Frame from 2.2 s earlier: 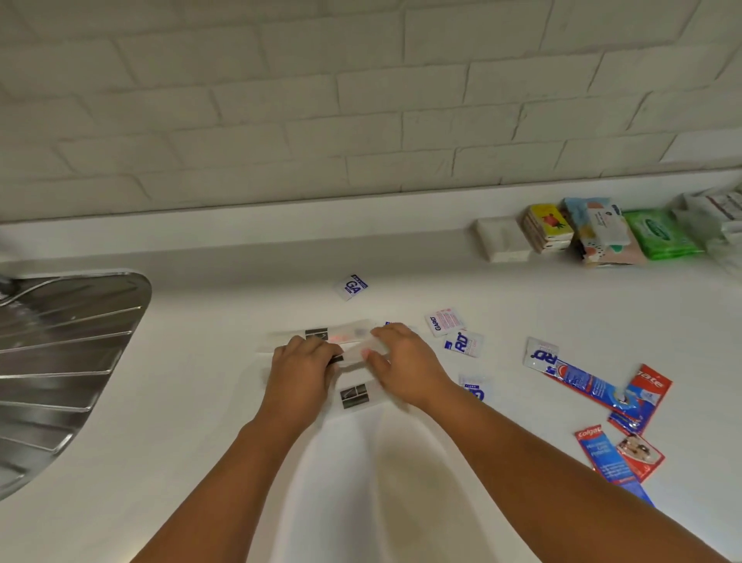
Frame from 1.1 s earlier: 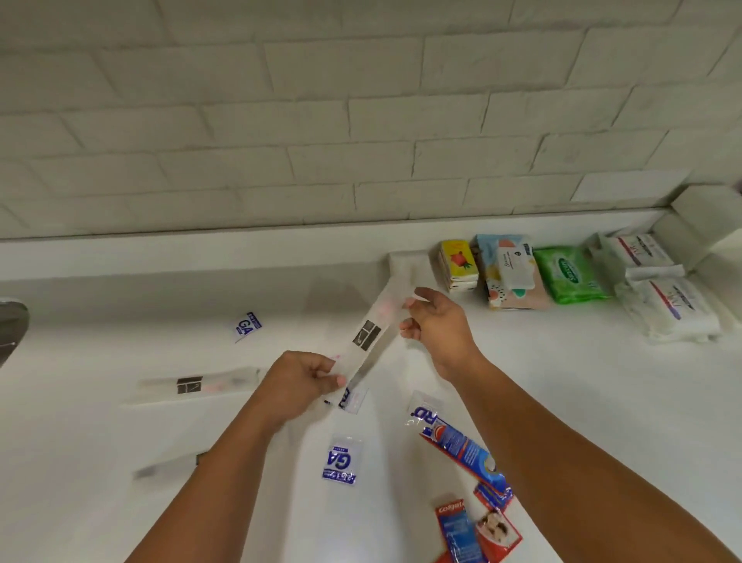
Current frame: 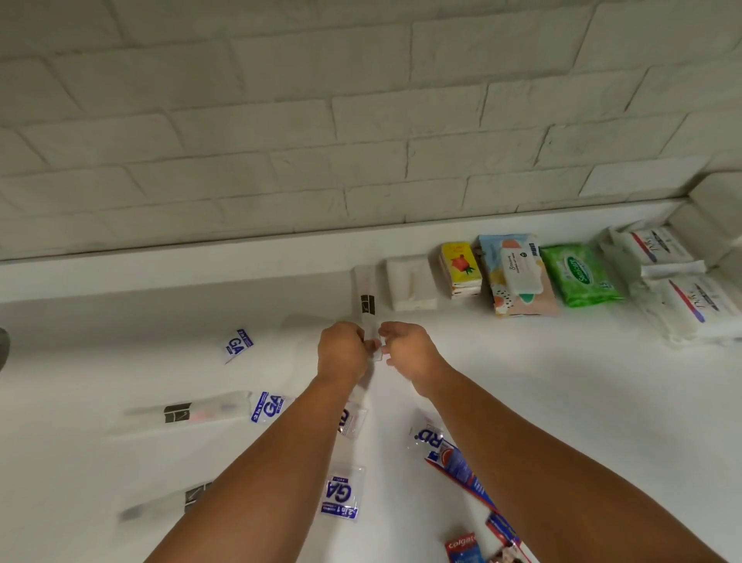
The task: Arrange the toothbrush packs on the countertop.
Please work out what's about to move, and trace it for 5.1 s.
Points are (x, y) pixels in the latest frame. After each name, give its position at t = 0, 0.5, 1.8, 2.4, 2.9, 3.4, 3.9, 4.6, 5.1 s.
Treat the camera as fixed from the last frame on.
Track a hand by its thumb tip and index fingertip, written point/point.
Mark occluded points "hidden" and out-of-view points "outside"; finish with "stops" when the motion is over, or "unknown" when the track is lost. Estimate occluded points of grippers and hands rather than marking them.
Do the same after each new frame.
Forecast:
translucent toothbrush pack with black label: (180, 412) (180, 412) (184, 422) (259, 362) (325, 320) (348, 309) stops
translucent toothbrush pack with black label: (191, 498) (191, 498) (191, 498) (191, 498) (191, 498) (191, 498) (191, 498) (191, 498) (208, 494)
left hand: (374, 343)/(362, 355) (358, 336)/(354, 332) (129, 429)/(148, 422) (219, 413)/(218, 408) (320, 355)/(311, 352) (353, 339)/(339, 342) (353, 338)/(340, 349) (290, 379)/(295, 363) (193, 496)/(204, 469)
right hand: (394, 351)/(386, 344) (387, 336)/(383, 318) (221, 414)/(218, 404) (270, 318)/(281, 300) (375, 332)/(378, 322) (375, 346)/(375, 325) (375, 344)/(376, 325) (337, 386)/(341, 361) (248, 501)/(254, 462)

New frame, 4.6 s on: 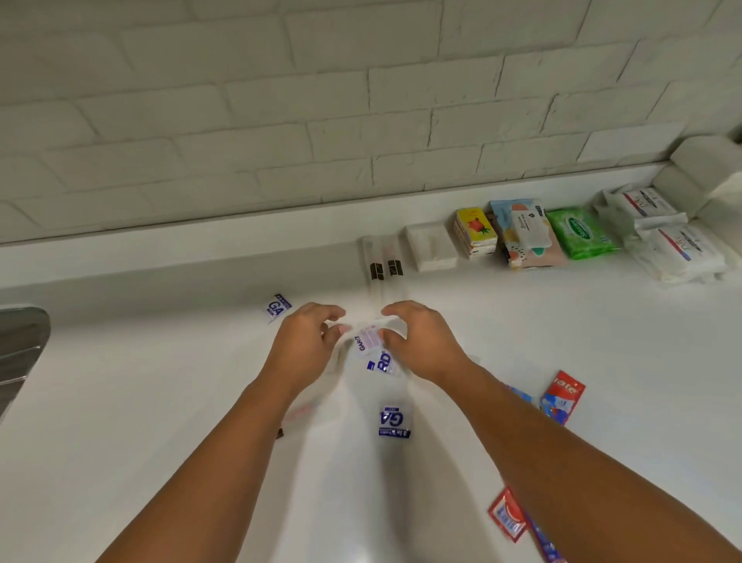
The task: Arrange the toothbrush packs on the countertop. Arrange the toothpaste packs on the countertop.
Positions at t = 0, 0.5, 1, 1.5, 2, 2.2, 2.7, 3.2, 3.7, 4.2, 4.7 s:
translucent toothbrush pack with black label: (290, 423) (270, 433) (263, 441) (291, 410) (332, 289) (336, 266) (355, 274) stops
left hand: (341, 325)/(343, 313) (258, 434)/(265, 412) (235, 452)/(246, 440) (261, 422)/(265, 420) (335, 332)/(321, 341) (346, 297)/(344, 302) (359, 299)/(347, 309) (360, 298)/(347, 307) (364, 296)/(359, 286) (458, 366)/(463, 353) (495, 394)/(497, 376)
right hand: (383, 329)/(383, 309) (314, 430)/(313, 400) (305, 435)/(298, 412) (323, 397)/(318, 391) (353, 292)/(351, 285) (357, 303)/(355, 301) (371, 312)/(364, 310) (372, 315)/(368, 310) (388, 309)/(379, 304) (494, 361)/(489, 352) (507, 406)/(513, 384)

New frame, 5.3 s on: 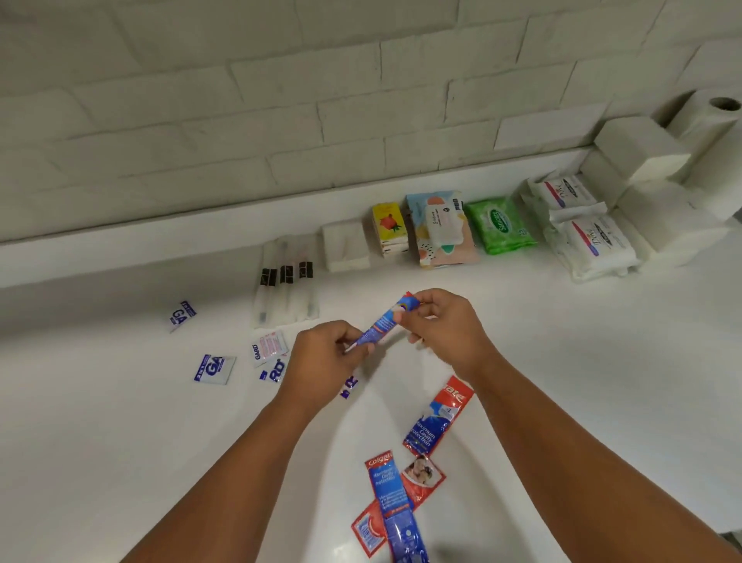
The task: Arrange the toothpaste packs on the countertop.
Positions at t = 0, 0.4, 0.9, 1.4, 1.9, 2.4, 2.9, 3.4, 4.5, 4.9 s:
red and blue Colgate toothpaste sachet: (386, 323) (312, 313) (224, 303) (222, 269) (236, 267) stops
red and blue Colgate toothpaste sachet: (439, 416) (439, 416) (439, 416) (439, 416) (439, 416) (439, 416) (439, 416) (437, 412) (288, 352) (197, 295)
left hand: (370, 346)/(368, 344) (308, 353)/(305, 341) (212, 326)/(217, 326) (217, 285)/(217, 289) (231, 285)/(228, 290) (216, 282)/(223, 289) (327, 362)/(334, 359) (434, 438)/(416, 405) (276, 382)/(282, 377) (183, 319)/(188, 317)
right hand: (395, 315)/(405, 308) (318, 319)/(307, 324) (227, 299)/(220, 303) (230, 294)/(220, 296) (226, 292)/(214, 285) (227, 282)/(224, 284) (367, 346)/(362, 335) (438, 422)/(437, 389) (297, 315)/(294, 312) (221, 281)/(225, 269)

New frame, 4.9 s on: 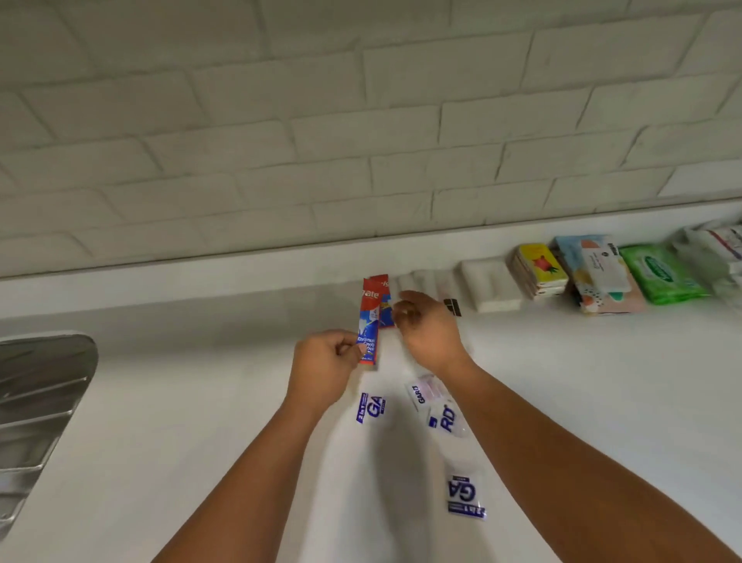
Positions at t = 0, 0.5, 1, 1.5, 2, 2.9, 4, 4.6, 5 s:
red and blue Colgate toothpaste sachet: (369, 324) (357, 301) stops
red and blue Colgate toothpaste sachet: outside outside outside outside outside outside (476, 394) (377, 303) (376, 299)
left hand: (359, 349)/(365, 347) (355, 315)/(351, 317) (372, 326)/(365, 302) (364, 323)/(360, 294) (446, 351)/(458, 331) outside/(642, 555) (473, 408)/(466, 378) (369, 312)/(372, 312) (372, 309)/(367, 309)
right hand: (398, 312)/(397, 300) (378, 322)/(379, 311) (380, 321)/(377, 312) (379, 316)/(375, 302) (483, 351)/(474, 332) outside (525, 428)/(527, 435) (400, 319)/(379, 316) (386, 312)/(373, 308)

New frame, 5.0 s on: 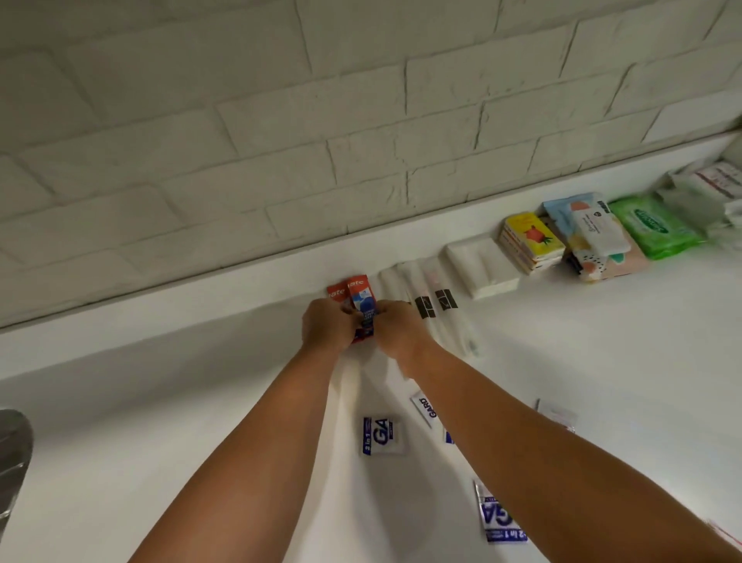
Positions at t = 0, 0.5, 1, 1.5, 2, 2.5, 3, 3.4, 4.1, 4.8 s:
red and blue Colgate toothpaste sachet: outside outside outside outside outside outside (677, 525) (553, 447) (382, 346) (339, 309)
left hand: (362, 318)/(356, 318) (357, 318)/(349, 321) (379, 336)/(385, 329) (566, 483)/(571, 462) outside/(674, 555) outside/(686, 560) (678, 560)/outside (541, 507)/(549, 510) (381, 383)/(384, 379) (342, 319)/(343, 323)
right hand: (381, 323)/(364, 320) (370, 318)/(366, 318) (406, 343)/(393, 356) (601, 470)/(570, 448) outside/(681, 542) outside (707, 524)/(723, 530) (589, 431)/(557, 450) (382, 323)/(377, 334) (380, 312)/(374, 314)

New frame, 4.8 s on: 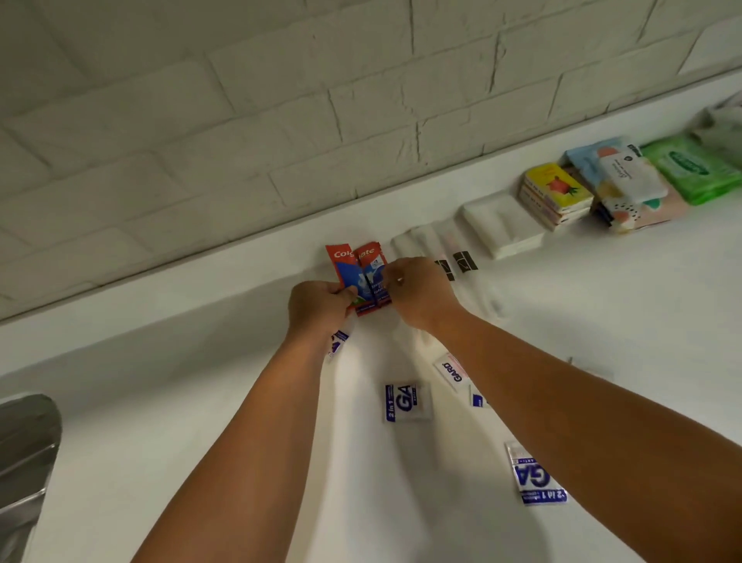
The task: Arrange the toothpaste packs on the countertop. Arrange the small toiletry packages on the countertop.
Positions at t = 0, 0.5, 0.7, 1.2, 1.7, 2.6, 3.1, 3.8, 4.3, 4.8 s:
small white and blue GA sachet: (337, 341) hidden hidden hidden (332, 341) (323, 304) (309, 275) (315, 281) stops
left hand: (355, 287)/(356, 291) (364, 295)/(352, 291) (360, 295)/(349, 291) (339, 313)/(333, 298) (328, 353)/(305, 341) (298, 327)/(302, 329) (296, 300)/(302, 309) (303, 294)/(299, 295) (353, 343)/(348, 331) (428, 408)/(387, 406)
right hand: (394, 276)/(387, 280) (394, 291)/(388, 280) (390, 294)/(387, 278) (380, 309)/(378, 294) (350, 341)/(347, 337) (313, 293)/(312, 288) (322, 283)/(322, 283) (320, 285)/(310, 276) (368, 334)/(361, 329) (451, 390)/(435, 383)

